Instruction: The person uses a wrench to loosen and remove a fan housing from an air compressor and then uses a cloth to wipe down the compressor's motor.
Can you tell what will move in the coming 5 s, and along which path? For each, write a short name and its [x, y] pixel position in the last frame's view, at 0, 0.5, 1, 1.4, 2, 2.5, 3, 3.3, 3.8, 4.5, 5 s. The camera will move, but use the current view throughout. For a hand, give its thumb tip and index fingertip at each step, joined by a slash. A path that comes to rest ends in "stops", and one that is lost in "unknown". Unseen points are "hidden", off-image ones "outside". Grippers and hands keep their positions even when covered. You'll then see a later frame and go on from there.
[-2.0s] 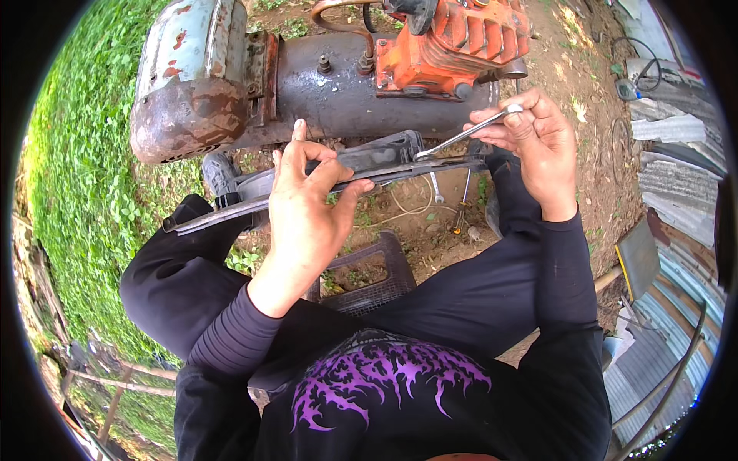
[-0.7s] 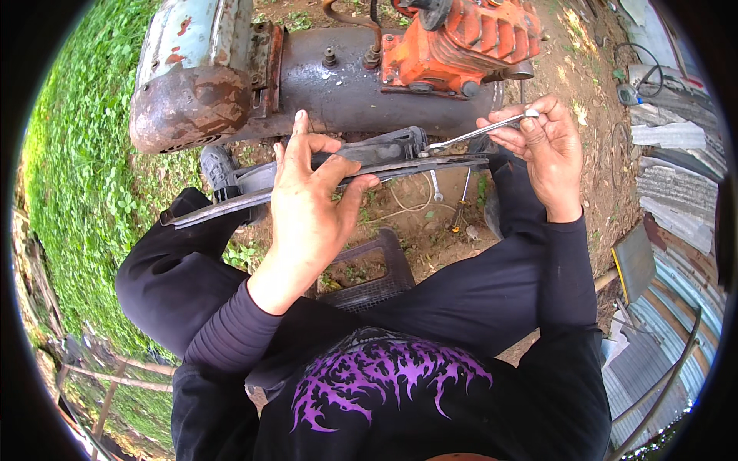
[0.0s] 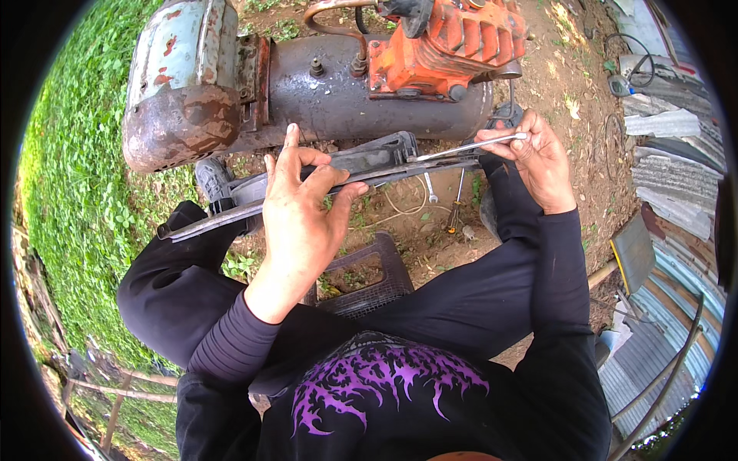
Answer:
silver combination wrench: [467, 148] [464, 142] [465, 140] [373, 151] [465, 128] [466, 140] [463, 138] [367, 129] [438, 110] [460, 128] [321, 157]
left hand: [353, 191]/[340, 177] [353, 189]/[342, 177] [358, 190]/[345, 178] [344, 180]/[291, 147] [358, 194]/[346, 181] [353, 188]/[341, 173] [354, 189]/[343, 177] [347, 184]/[283, 146] [353, 191]/[338, 172] [354, 190]/[340, 178] [348, 183]/[280, 167]
right hand: [513, 137]/[520, 137] [501, 132]/[512, 130] [511, 128]/[506, 124] [387, 155]/[368, 146] [512, 109]/[506, 101] [515, 123]/[513, 120] [507, 121]/[506, 112] [375, 134]/[368, 133] [468, 71]/[459, 64] [507, 103]/[500, 100] [338, 163]/[337, 156]

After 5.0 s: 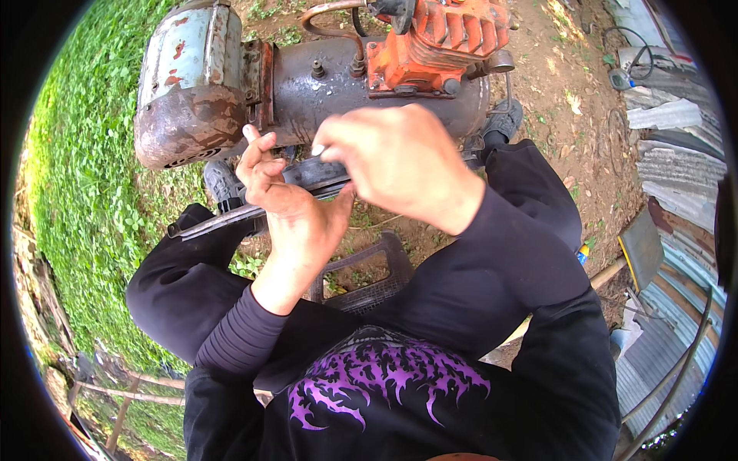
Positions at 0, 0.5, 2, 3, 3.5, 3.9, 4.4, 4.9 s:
silver combination wrench: [323, 151] [401, 119] [360, 124] [450, 122] [322, 172] [330, 137] [316, 185] [463, 109]
left hand: [350, 178]/[284, 160] [356, 183]/[342, 154] [348, 176]/[298, 147] [358, 179]/[342, 171] [343, 180]/[316, 160] [350, 178]/[271, 153] [329, 177]/[278, 148] [359, 184]/[332, 138]
right hand: [339, 156]/[337, 150] [403, 90]/[393, 85] [367, 127]/[364, 123] [485, 98]/[482, 91] [339, 169]/[335, 162] [342, 138]/[338, 133] [335, 189]/[330, 182] [496, 86]/[487, 79]

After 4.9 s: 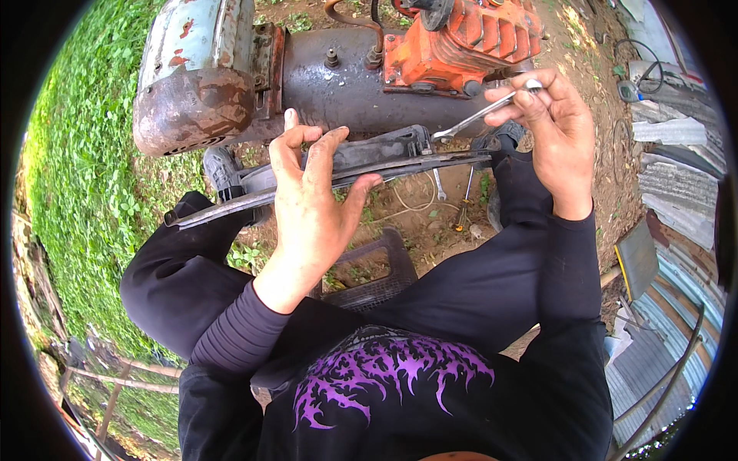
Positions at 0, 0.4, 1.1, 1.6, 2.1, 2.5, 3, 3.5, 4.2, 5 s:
silver combination wrench: [484, 112] [480, 129] [466, 127] [320, 169] [355, 176] [371, 99] [480, 124] [448, 130] [319, 138] [481, 128]
left hand: [369, 180]/[346, 131] [368, 173]/[343, 128] [365, 171]/[304, 119] [346, 173]/[271, 144] [346, 172]/[330, 138] [363, 176]/[312, 133] [368, 180]/[360, 166] [365, 173]/[348, 157] [351, 169]/[296, 148] [368, 173]/[353, 160]
right hand: [520, 91]/[511, 83] [519, 114]/[511, 109] [489, 123]/[481, 112] [337, 172]/[342, 166] [374, 178]/[364, 167] [383, 74]/[379, 66] [515, 109]/[525, 99] [468, 118]/[468, 109] [351, 152]/[324, 133] [523, 112]/[528, 104]

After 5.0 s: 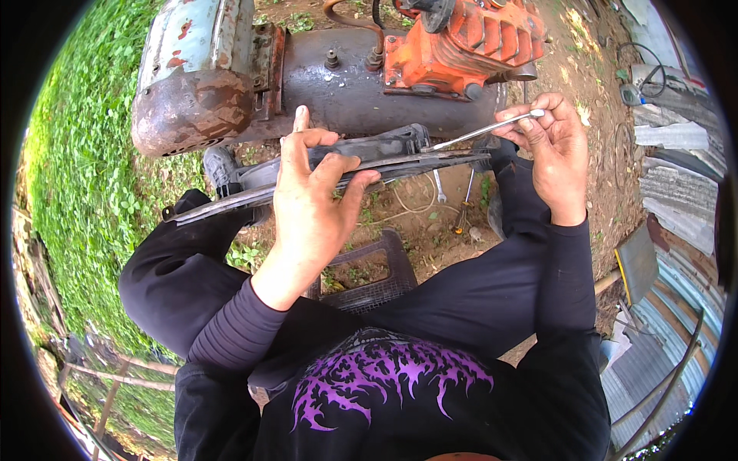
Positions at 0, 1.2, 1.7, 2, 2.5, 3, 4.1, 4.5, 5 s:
black plastic fan housing: [343, 167] [344, 167] [333, 173] [336, 171] [340, 173] [342, 164] [335, 178] [334, 179] [329, 186]
silver combination wrench: [482, 131] [412, 123] [337, 117] [337, 135] [329, 154] [476, 126] [402, 132] [375, 136] [375, 136]
left hand: [367, 176]/[352, 163] [362, 172]/[314, 138] [356, 176]/[299, 150] [359, 171]/[305, 144] [361, 170]/[316, 127] [368, 171]/[330, 124] [343, 170]/[262, 136] [353, 174]/[274, 132] [374, 204]/[360, 183]
right hand: [524, 116]/[530, 109] [428, 127]/[424, 116] [357, 131]/[334, 113] [358, 138]/[348, 127] [357, 153]/[350, 137] [511, 116]/[523, 107] [340, 172]/[332, 159] [345, 162]/[328, 150] [440, 152]/[431, 149]

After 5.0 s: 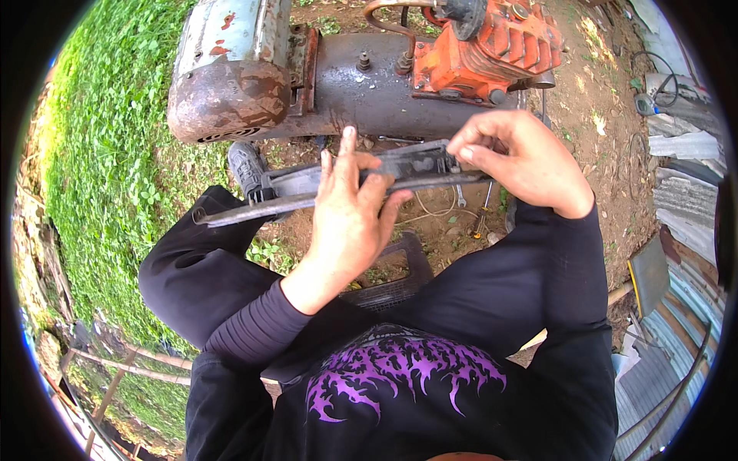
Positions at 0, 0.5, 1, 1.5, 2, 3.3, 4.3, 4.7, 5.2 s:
black plastic fan housing: [360, 181] [363, 221] [361, 209] [341, 215] [345, 216] [347, 209] [364, 222] [366, 226] [370, 223]
silver combination wrench: [401, 139] [401, 139] [401, 139] [404, 141] [407, 143] [406, 153] [520, 301] [483, 364] [461, 356]
left hand: [402, 201]/[390, 180] [395, 253]/[397, 241] [343, 244]/[353, 232] [318, 254]/[318, 234] [315, 257]/[317, 233] [332, 244]/[333, 223] [372, 240]/[377, 234] [374, 246]/[378, 242] [372, 237]/[377, 228]
right hand: [467, 152]/[459, 150] [497, 170]/[488, 172] [454, 172]/[445, 163] [420, 157]/[422, 156] [422, 155]/[423, 155] [429, 162]/[435, 160] [570, 214]/[569, 201] [539, 247]/[539, 238] [461, 267]/[459, 260]

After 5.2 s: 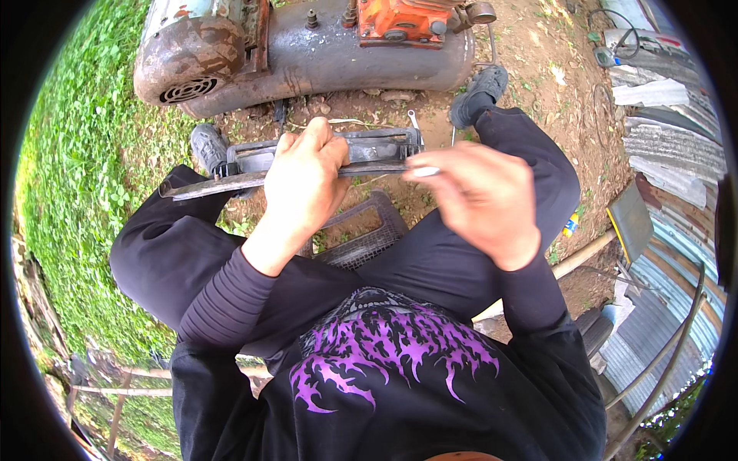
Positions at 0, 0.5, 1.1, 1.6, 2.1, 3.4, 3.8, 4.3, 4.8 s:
black plastic fan housing: [329, 159] [326, 164] [323, 156] [318, 139] [327, 146] [315, 149] stops
silver combination wrench: [424, 172] [325, 180] [450, 91] [454, 102] [468, 127] [433, 107] [469, 137] [431, 136] [460, 103]
left hand: [333, 175]/[336, 160] [328, 181]/[307, 105] [322, 183]/[303, 143] [396, 140]/[375, 115] [396, 162]/[379, 153] [394, 164]/[379, 145] [394, 166]/[378, 150] [393, 165]/[380, 146] [397, 161]/[381, 143]
right hand: [425, 175]/[421, 166] [335, 187]/[334, 177] [489, 78]/[491, 68] [489, 90]/[488, 91] [502, 116]/[502, 110] [450, 102]/[449, 88] [505, 133]/[509, 128] [434, 136]/[437, 128] [488, 96]/[492, 90]

